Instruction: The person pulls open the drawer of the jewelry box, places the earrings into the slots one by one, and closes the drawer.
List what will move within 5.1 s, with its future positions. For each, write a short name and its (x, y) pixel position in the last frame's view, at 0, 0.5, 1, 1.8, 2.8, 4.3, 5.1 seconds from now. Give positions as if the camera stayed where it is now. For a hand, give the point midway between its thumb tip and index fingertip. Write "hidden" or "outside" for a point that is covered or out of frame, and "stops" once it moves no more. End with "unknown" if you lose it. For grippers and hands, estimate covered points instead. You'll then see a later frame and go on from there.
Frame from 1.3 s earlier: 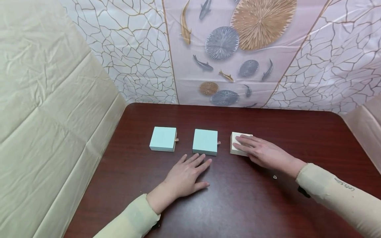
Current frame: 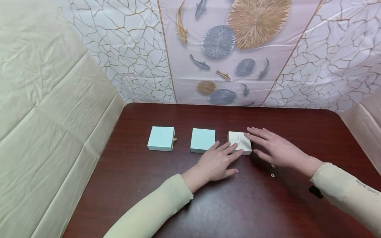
left hand: (243, 160) (249, 152) stops
right hand: (253, 142) (260, 142) (263, 143) (262, 143) (257, 143) (258, 145) (264, 145)

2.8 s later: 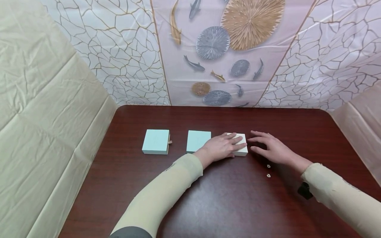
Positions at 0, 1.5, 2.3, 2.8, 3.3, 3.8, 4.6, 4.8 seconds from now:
right hand: (252, 144) (253, 146) (259, 146) (262, 146) (263, 146) (267, 149) (271, 162) (271, 164)

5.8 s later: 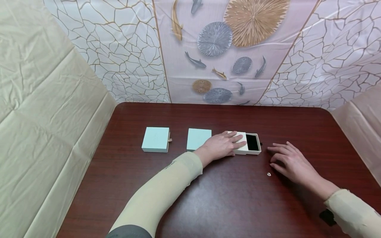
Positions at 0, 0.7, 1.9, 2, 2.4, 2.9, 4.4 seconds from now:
small stud earring: (270, 163) (270, 162) (267, 156) (266, 153) (260, 144) (254, 141) (251, 140)
right hand: (274, 164) (273, 163) (271, 155) (269, 153) (264, 143) (258, 140) (254, 138)

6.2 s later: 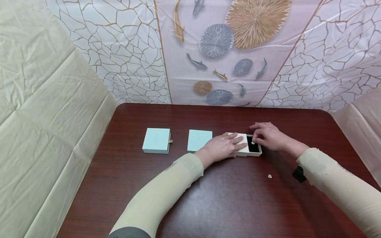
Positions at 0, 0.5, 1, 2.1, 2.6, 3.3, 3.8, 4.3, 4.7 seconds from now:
right hand: (256, 141) (257, 140) (258, 142) (258, 142) (264, 146) (271, 162) (271, 171) (270, 176) (271, 177)

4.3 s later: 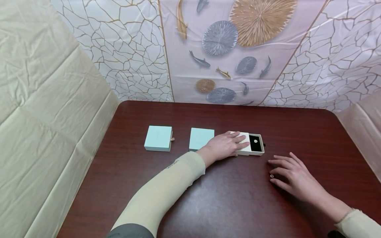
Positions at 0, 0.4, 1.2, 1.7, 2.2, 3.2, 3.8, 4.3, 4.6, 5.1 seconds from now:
small stud earring: (271, 176) (271, 175) (269, 177) (269, 176) (269, 176) (268, 172) (264, 155) (261, 146) (259, 144) (257, 145)
right hand: (273, 176) (274, 177) (272, 177) (271, 170) (272, 169) (269, 171) (268, 155) (265, 145) (263, 144) (261, 144)

